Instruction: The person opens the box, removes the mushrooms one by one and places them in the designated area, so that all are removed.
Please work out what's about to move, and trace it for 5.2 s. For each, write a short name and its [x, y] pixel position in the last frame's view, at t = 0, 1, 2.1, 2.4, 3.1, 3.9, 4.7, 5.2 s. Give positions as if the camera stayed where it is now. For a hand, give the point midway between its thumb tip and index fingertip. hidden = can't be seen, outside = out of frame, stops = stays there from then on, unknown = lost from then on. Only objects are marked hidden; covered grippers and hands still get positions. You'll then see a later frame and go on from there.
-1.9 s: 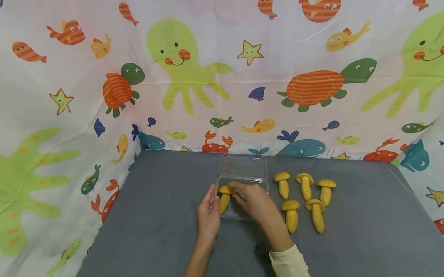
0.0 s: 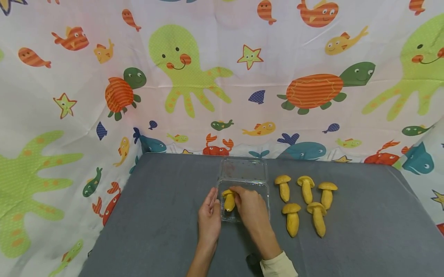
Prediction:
yellow toy mushroom: [229, 200] [239, 196] [259, 194] [264, 193] [280, 194] [297, 200] [322, 206] [330, 207]
right hand: [234, 190] [243, 186] [262, 184] [267, 184] [285, 184] [302, 189] [329, 195] [336, 196]

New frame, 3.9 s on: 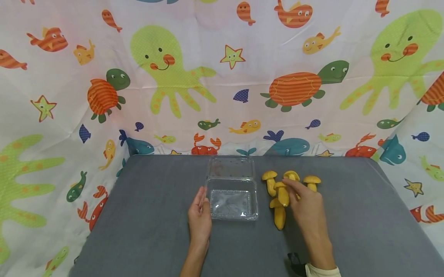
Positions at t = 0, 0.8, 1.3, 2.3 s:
yellow toy mushroom: [282, 194] [306, 199] [313, 199] [320, 209]
right hand: [287, 183] [312, 188] [318, 188] [323, 197]

